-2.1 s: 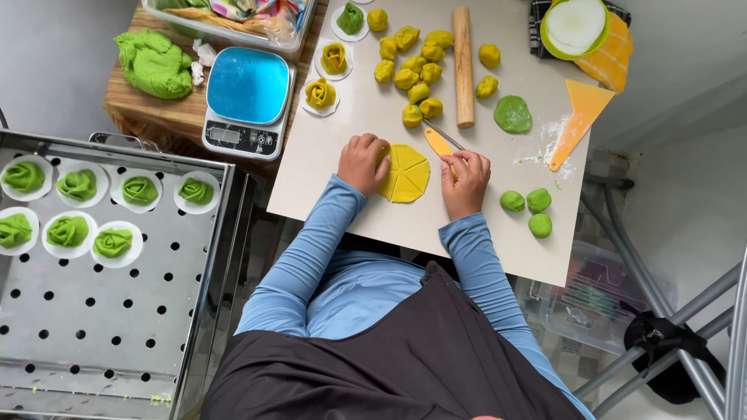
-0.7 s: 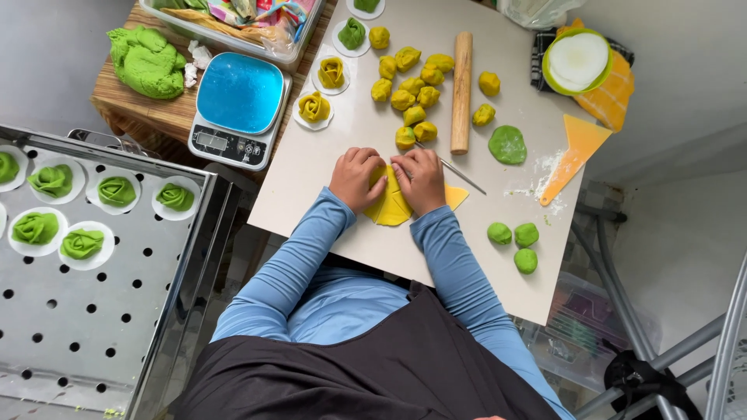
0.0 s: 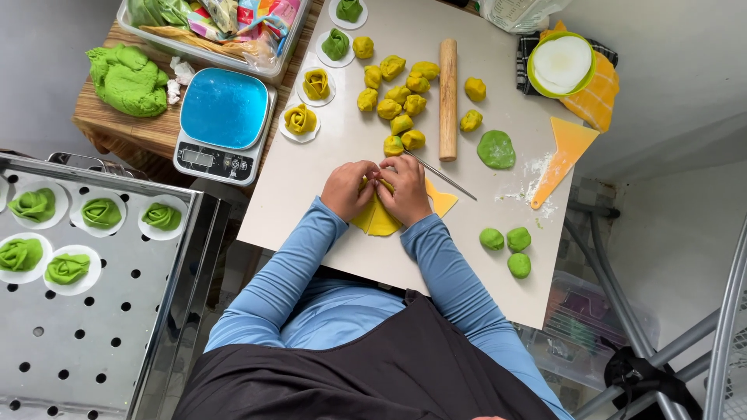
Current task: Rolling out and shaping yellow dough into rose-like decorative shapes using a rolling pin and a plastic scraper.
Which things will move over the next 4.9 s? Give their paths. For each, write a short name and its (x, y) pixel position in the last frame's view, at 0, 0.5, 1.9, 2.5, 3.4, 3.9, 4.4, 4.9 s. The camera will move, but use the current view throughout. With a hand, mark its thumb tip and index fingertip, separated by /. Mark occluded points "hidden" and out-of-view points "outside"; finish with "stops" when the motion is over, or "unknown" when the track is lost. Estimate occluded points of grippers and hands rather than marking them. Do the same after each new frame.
left hand: (373, 181)/(375, 172) (364, 182)/(363, 181) (369, 190)/(364, 190) (366, 191)/(360, 187) (370, 191)/(367, 189) stops

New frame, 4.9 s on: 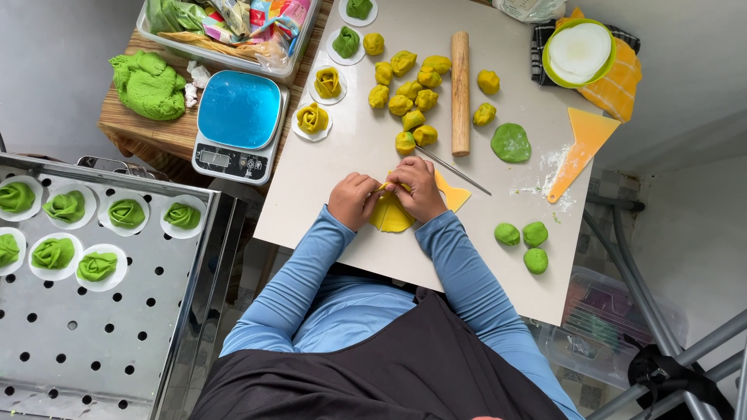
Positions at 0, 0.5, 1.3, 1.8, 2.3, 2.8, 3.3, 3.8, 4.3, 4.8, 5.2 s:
left hand: (378, 190)/(378, 190) (385, 198)/(379, 189) (386, 214)/(381, 210) (391, 209)/(385, 208) (389, 208)/(378, 204) (390, 207)/(386, 189) stops
right hand: (384, 184)/(387, 185) (386, 187)/(384, 182) (384, 190)/(387, 187) (384, 190)/(386, 188) (382, 192)/(386, 188) (391, 186)/(393, 185) (396, 193)/(399, 193) (397, 200)/(401, 199) stops

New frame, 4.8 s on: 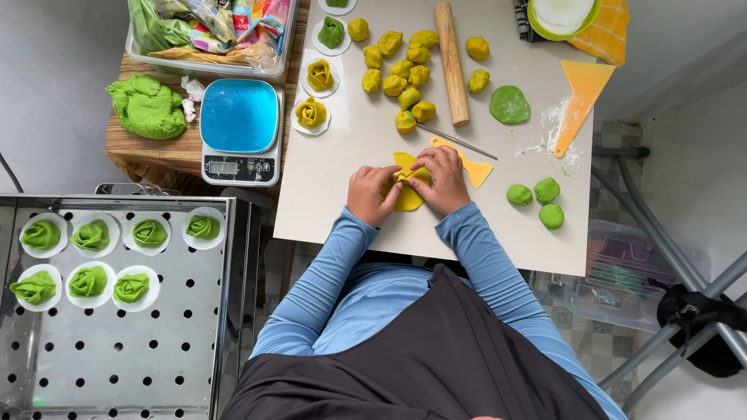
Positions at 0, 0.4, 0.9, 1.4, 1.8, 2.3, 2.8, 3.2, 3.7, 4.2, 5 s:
left hand: (399, 184)/(398, 169) (401, 185)/(398, 168) (399, 180)/(398, 168) (397, 185)/(397, 171) (397, 195)/(395, 177) (400, 193)/(404, 178) (406, 207)/(404, 181) (406, 209)/(405, 184) (403, 206)/(401, 182) (400, 202)/(394, 175) (406, 195)/(399, 171)

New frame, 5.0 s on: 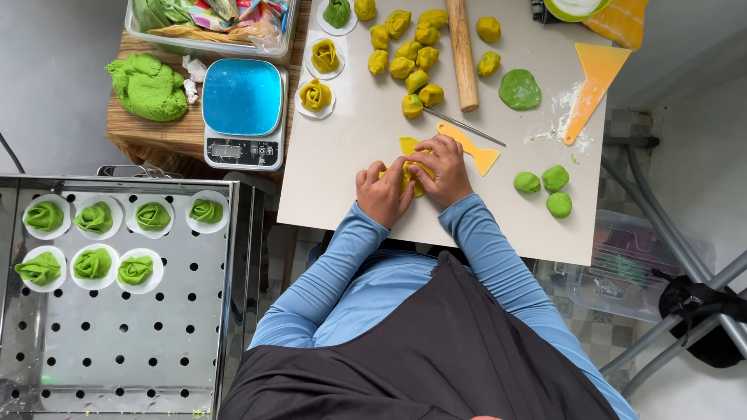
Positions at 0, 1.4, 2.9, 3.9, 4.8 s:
left hand: (412, 182)/(405, 158) (409, 185)/(398, 152) (425, 145)/(440, 140) (424, 153)/(422, 152) (424, 153)/(421, 150)
right hand: (410, 165)/(409, 160) (428, 158)/(435, 151) (425, 158)/(433, 160) (422, 161)/(427, 165) (422, 159)/(429, 165)

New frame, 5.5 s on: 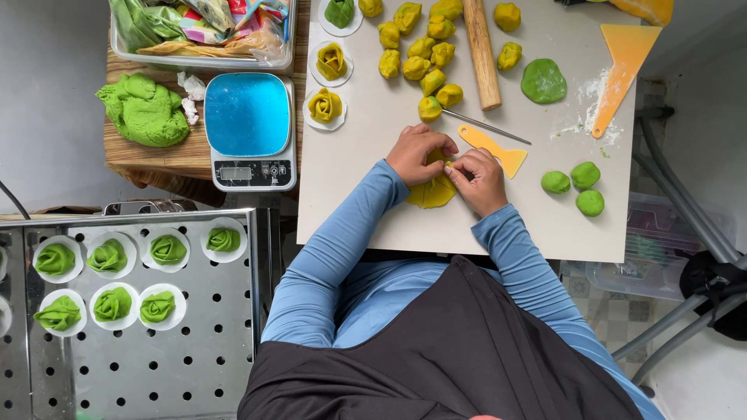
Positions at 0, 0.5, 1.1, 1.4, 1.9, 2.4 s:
right hand: (446, 166)/(453, 170) (450, 162)/(460, 154) (449, 171)/(458, 178) (447, 172)/(462, 176) (444, 172)/(460, 181) (443, 178)/(459, 184)

